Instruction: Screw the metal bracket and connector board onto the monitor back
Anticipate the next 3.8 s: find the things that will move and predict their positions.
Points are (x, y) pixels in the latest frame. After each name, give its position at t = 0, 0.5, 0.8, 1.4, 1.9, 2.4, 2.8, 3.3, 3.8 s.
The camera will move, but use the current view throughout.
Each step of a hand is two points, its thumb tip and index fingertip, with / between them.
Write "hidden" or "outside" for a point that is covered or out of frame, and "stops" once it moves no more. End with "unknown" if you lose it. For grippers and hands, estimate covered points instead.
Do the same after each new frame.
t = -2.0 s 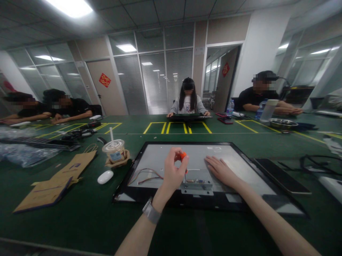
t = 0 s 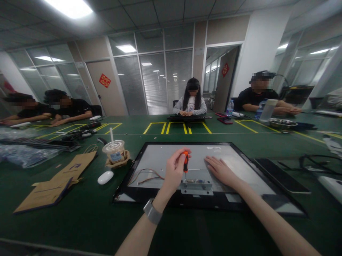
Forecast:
left hand: (186, 154)/(190, 152) (182, 154)/(188, 153) (186, 157)/(187, 155) (186, 159)/(190, 154) (186, 158)/(189, 154) (190, 161)/(191, 156) (188, 163)/(189, 154) (187, 167)/(191, 153) (185, 166)/(190, 154)

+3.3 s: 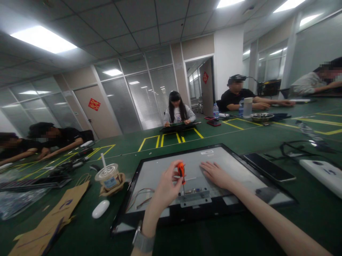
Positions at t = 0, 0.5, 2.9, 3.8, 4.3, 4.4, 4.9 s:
left hand: (182, 179)/(183, 163) (180, 178)/(182, 164) (178, 171)/(178, 159) (176, 168)/(181, 162) (178, 169)/(181, 162) (179, 170)/(181, 163) (180, 172)/(183, 166)

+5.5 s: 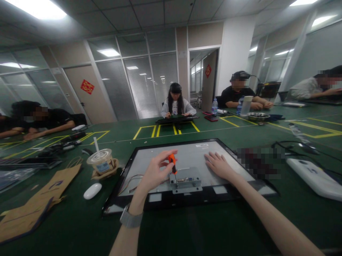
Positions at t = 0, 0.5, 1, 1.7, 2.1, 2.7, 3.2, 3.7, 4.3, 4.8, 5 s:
orange and black screwdriver: (174, 166) (172, 166) (172, 165) (172, 165) (172, 165) (172, 165) (172, 165) (172, 165) (180, 166) (184, 168) (185, 168)
left hand: (173, 163)/(178, 153) (174, 163)/(177, 152) (173, 161)/(176, 151) (172, 160)/(175, 150) (172, 160)/(175, 150) (173, 160)/(175, 150) (173, 160)/(175, 150) (173, 160)/(175, 151) (180, 161)/(180, 152) (185, 164)/(185, 155) (186, 164)/(186, 155)
right hand: (207, 162)/(205, 156) (208, 162)/(205, 156) (218, 156)/(219, 150) (232, 152)/(239, 152) (231, 151)/(239, 151) (229, 152)/(237, 151) (225, 154)/(231, 150) (215, 160)/(213, 153) stops

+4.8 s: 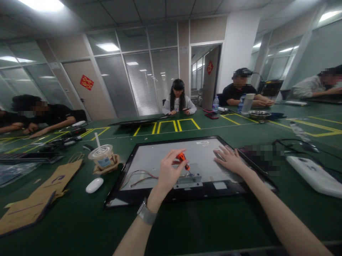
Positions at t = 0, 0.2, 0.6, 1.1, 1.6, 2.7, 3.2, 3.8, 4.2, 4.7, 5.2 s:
right hand: (215, 158)/(213, 151) (215, 158)/(214, 151) (222, 151)/(228, 147) (227, 149)/(237, 147) (227, 150)/(237, 148) (219, 154)/(216, 148) (213, 158)/(208, 154) stops

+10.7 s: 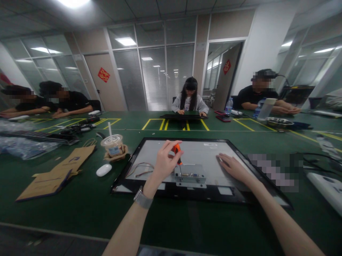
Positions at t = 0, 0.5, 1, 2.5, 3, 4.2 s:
orange and black screwdriver: (178, 156) (180, 158) (180, 158) (179, 158) (172, 148) (164, 160)
left hand: (182, 151)/(183, 143) (184, 153)/(185, 146) (182, 152)/(185, 145) (182, 157)/(185, 145) (173, 148)/(169, 132) (179, 180)/(184, 166)
right hand: (221, 162)/(215, 157) (220, 162)/(216, 157) (221, 162)/(216, 157) (221, 162)/(216, 157) (220, 162)/(216, 157) (201, 181)/(196, 165)

